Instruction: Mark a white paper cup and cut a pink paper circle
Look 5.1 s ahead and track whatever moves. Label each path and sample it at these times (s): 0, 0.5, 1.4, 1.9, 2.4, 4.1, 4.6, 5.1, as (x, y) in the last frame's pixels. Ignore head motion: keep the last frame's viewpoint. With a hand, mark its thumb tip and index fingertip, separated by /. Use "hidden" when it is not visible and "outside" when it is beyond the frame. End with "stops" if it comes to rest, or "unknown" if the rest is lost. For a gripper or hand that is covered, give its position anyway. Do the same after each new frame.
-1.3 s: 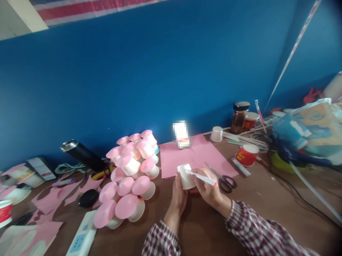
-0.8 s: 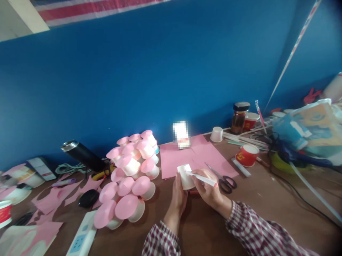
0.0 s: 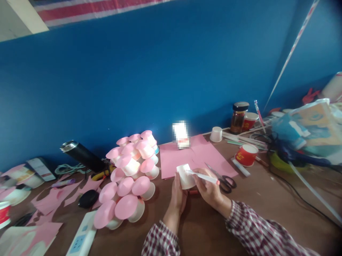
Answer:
left hand: (177, 172)/(188, 171) (177, 172)/(188, 172) (177, 172)/(188, 172) (176, 172)/(189, 173) (177, 172)/(189, 173) (181, 175)/(186, 174) (185, 176)/(187, 175) (187, 179)/(187, 175)

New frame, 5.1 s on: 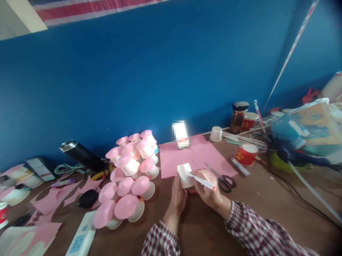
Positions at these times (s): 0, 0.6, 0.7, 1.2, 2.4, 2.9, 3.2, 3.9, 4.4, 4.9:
left hand: (186, 179)/(187, 174) (187, 180)/(185, 174) (185, 178)/(186, 174) (181, 177)/(187, 175) (176, 172)/(187, 171) stops

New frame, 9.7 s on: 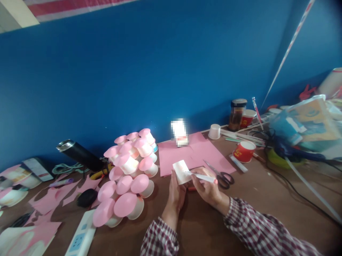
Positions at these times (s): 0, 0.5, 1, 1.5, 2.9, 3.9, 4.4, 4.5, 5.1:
white paper cup: (182, 172) (182, 173) (182, 173) (182, 173) (183, 173) (182, 172) (174, 168) (173, 168) (170, 173)
white marker with red end: (203, 177) (204, 177) (205, 177) (204, 176) (204, 176) (205, 177) (197, 179) (196, 178) (194, 209)
left hand: (174, 170)/(188, 169) (174, 169)/(188, 169) (174, 169)/(188, 169) (173, 169)/(188, 169) (174, 169)/(187, 170) (174, 170)/(185, 166) (168, 170)/(177, 167) (167, 170)/(175, 167) (162, 171)/(175, 167)
right hand: (193, 175)/(191, 175) (194, 175)/(192, 175) (195, 175)/(192, 175) (194, 175)/(192, 176) (194, 175)/(192, 176) (196, 172)/(193, 170) (192, 176)/(188, 170) (191, 177)/(186, 170) (186, 201)/(178, 203)

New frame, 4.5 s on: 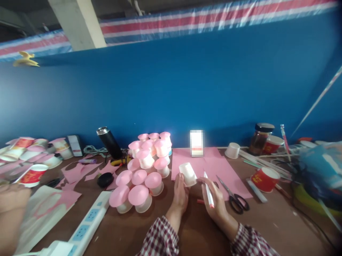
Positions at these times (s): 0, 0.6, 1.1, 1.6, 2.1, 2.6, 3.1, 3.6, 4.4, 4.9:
white paper cup: (188, 174) (183, 178) (187, 176) (187, 174) (186, 173) (187, 173) (184, 171) (183, 171) (177, 174) (182, 171)
white marker with red end: (209, 190) (205, 218) (205, 196) (206, 191) stops
left hand: (182, 174)/(189, 173) (176, 174)/(189, 173) (175, 173)/(191, 174) (190, 179)/(187, 174) (195, 185)/(182, 173) (194, 182)/(185, 171) (188, 180)/(180, 171) (185, 181)/(178, 172) (166, 175)/(181, 176) (171, 175)/(182, 173)
right hand: (203, 187)/(200, 180) (197, 209)/(191, 206) (198, 196)/(198, 184) (200, 190)/(199, 181) (199, 193)/(197, 182) (200, 195)/(196, 184) (199, 191)/(199, 182) stops

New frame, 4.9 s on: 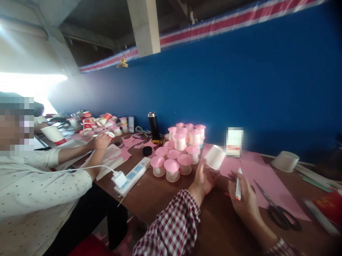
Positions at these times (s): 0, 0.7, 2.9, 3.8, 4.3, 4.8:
white paper cup: (215, 157) (223, 167) hidden (195, 142) stops
white marker with red end: (239, 184) (241, 185) hidden (205, 147) (204, 148) (203, 149)
left hand: (203, 158)/(213, 161) (215, 173)/(218, 168) (221, 175)/(219, 170) (227, 193)/(229, 191) stops

